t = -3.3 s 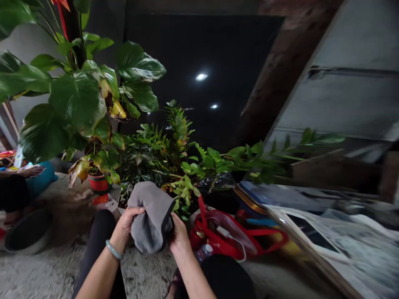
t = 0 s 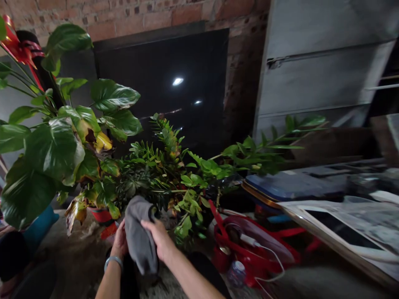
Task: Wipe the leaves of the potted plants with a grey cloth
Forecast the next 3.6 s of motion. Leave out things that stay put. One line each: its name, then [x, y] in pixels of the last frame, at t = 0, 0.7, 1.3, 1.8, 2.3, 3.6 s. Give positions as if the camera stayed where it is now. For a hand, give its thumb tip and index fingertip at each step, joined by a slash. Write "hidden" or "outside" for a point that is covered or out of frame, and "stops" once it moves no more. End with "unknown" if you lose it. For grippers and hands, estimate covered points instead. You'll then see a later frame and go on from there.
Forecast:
grey cloth: [141, 234] [141, 233] [134, 194] [137, 192] [154, 189] [150, 218]
right hand: [141, 218]/[140, 217] [141, 222]/[142, 220] [140, 194]/[140, 190] [142, 196]/[145, 192] [157, 195]/[161, 190] [149, 219]/[156, 213]

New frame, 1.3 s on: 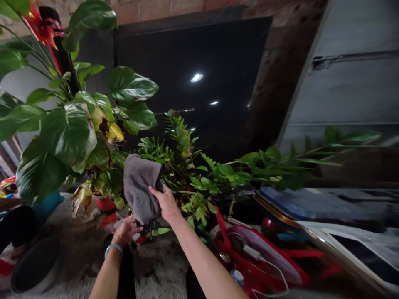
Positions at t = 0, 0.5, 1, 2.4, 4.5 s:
grey cloth: [142, 187] [144, 185] [162, 185] [155, 212] [157, 192]
right hand: [148, 188]/[148, 184] [150, 190]/[152, 186] [165, 191]/[169, 187] [154, 213]/[161, 208] [162, 193]/[166, 189]

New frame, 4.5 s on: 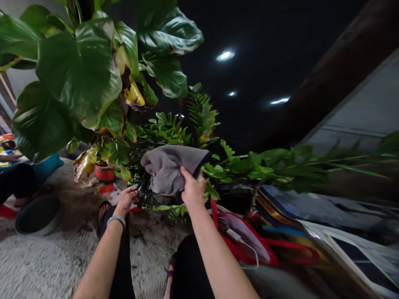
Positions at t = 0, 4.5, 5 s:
grey cloth: [171, 169] [157, 207] [157, 214]
right hand: [179, 171]/[182, 167] [158, 195]/[161, 194] [161, 203]/[163, 201]

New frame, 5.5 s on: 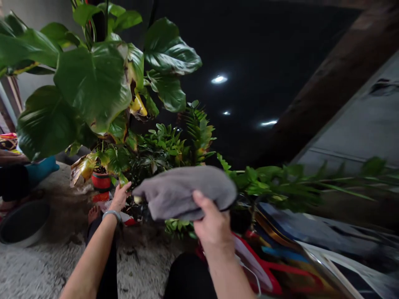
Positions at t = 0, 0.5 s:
grey cloth: [184, 193] [153, 204]
right hand: [189, 191]/[197, 182] [163, 204]/[167, 199]

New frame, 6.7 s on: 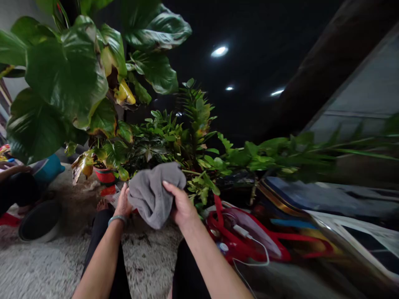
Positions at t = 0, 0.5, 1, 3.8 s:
grey cloth: [155, 193] [140, 207] [153, 207] [216, 234]
left hand: [127, 181]/[138, 182] [125, 182]/[136, 182] [126, 184]/[139, 183] [162, 213]/[160, 208]
right hand: [161, 183]/[160, 181] [142, 204]/[144, 193] [161, 197]/[159, 196] [227, 230]/[226, 226]

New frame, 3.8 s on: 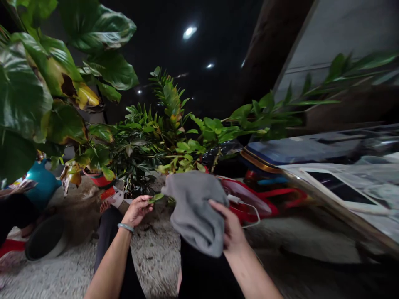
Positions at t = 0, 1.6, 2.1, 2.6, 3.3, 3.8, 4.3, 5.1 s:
grey cloth: [196, 209] [117, 174] [117, 173] [135, 168] [145, 153] [122, 160] [119, 159] [131, 196]
left hand: [150, 203]/[148, 199] [124, 187]/[128, 186] unknown
right hand: [204, 204]/[204, 200] [119, 175]/[126, 168] [120, 171]/[126, 165] [137, 165]/[143, 161] [144, 159]/[149, 157] [124, 168]/[129, 164] [121, 167]/[126, 162] [132, 187]/[136, 181]

